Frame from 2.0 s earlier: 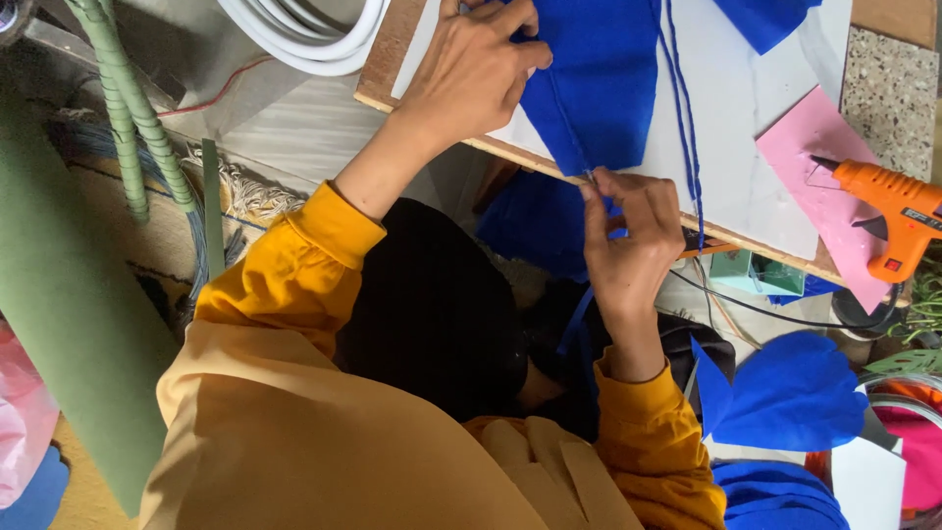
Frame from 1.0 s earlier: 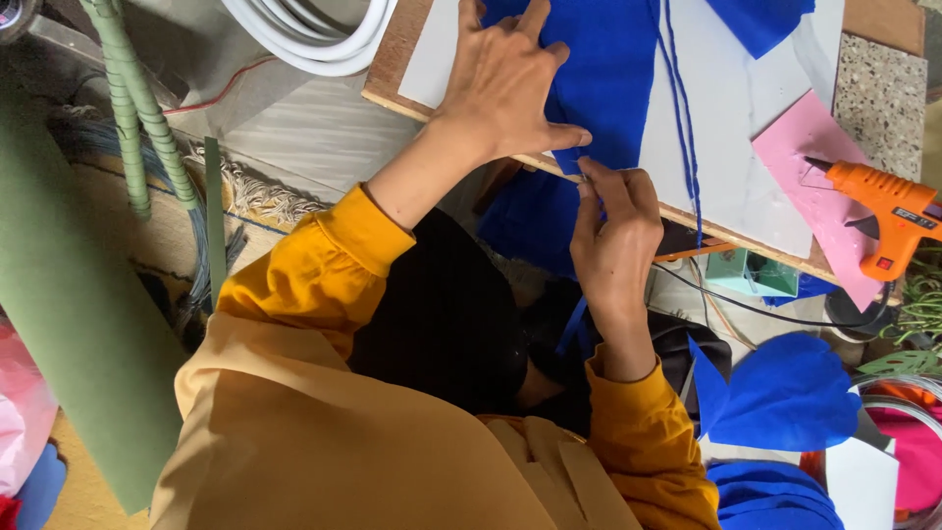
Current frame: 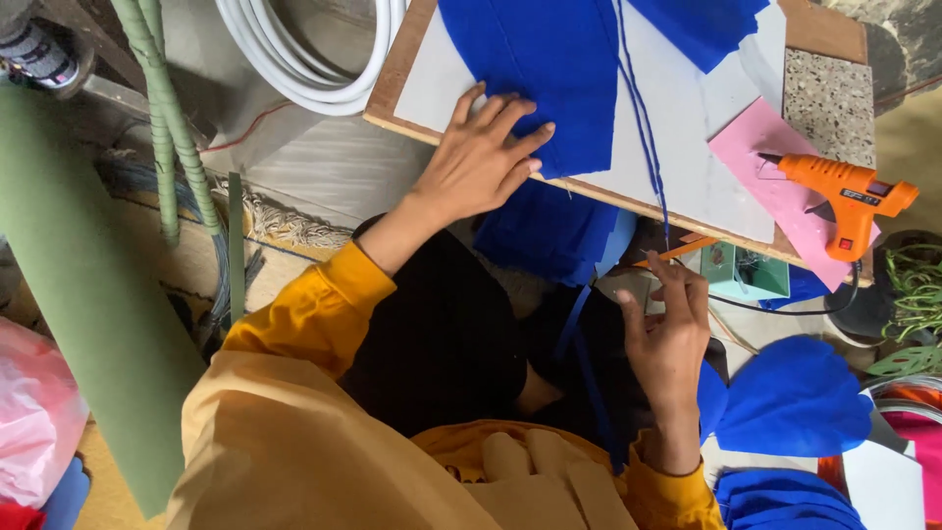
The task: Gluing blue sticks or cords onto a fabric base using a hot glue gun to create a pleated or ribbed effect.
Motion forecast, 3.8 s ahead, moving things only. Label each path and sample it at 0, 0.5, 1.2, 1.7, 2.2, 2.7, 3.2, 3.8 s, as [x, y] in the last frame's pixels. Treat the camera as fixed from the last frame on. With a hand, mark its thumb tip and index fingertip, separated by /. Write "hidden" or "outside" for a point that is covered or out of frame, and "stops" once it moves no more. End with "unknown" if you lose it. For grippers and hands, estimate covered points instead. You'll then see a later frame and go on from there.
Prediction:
large blue fabric petal: [533, 41] [555, 62] [538, 111] [538, 108] [525, 112] stops
blue wrapped wire stick: [508, 47] [543, 116] [528, 146] [535, 145] [529, 152] stops
blue wrapped wire stick: [633, 97] [633, 97] [667, 77] [645, 112] [584, 120] [583, 131] [585, 145] [589, 147]
left hand: [535, 158]/[545, 127] [533, 75]/[522, 32] [508, 128]/[500, 102] [569, 91]/[557, 50] [557, 95]/[557, 46] [562, 90]/[551, 37] [571, 81]/[538, 65] [569, 84]/[541, 65]
right hand: [621, 291]/[653, 253] [688, 184]/[689, 162] [718, 109]/[715, 111] [669, 160]/[665, 127] [617, 187]/[613, 157] [612, 183]/[609, 156] [689, 234]/[692, 214] [624, 253]/[633, 248]

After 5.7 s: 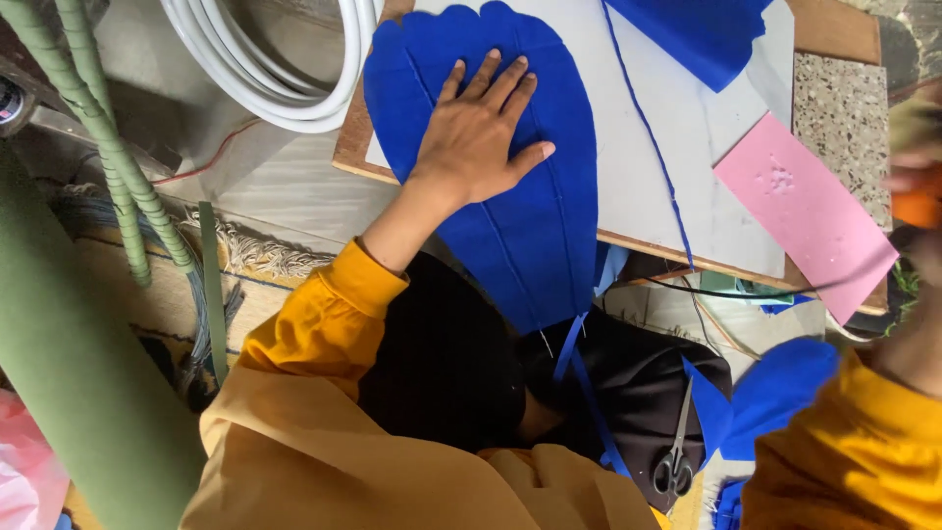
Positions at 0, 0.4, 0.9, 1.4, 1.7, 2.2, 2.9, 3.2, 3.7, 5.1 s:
orange hot glue gun: [918, 194] [616, 3] [580, 4] [572, 5] [574, 7] outside [640, 26] [654, 47] [676, 73] [917, 225]
right hand: [888, 212]/[896, 183] [594, 34]/[593, 47] [560, 37]/[571, 54] [554, 41]/[570, 50] [557, 46]/[574, 49] [585, 34]/[591, 42] [618, 60]/[618, 78] [630, 79]/[632, 88] [654, 104]/[650, 97] [870, 246]/[881, 225]

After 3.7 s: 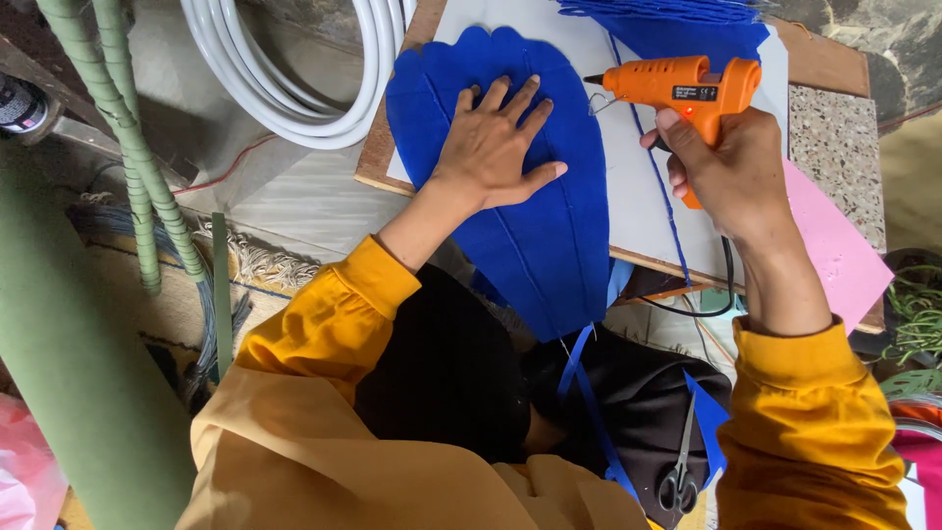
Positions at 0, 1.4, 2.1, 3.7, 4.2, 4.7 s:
orange hot glue gun: [689, 90] [914, 237] [889, 228] stops
left hand: [561, 163]/[543, 100] [558, 154]/[538, 79] [531, 128]/[528, 74] [541, 101]/[520, 50] unknown
right hand: [665, 118]/[661, 112] [878, 260]/[888, 238] [569, 236]/[579, 200] [592, 249]/[604, 209] [616, 259]/[610, 246] [602, 237]/[605, 218]

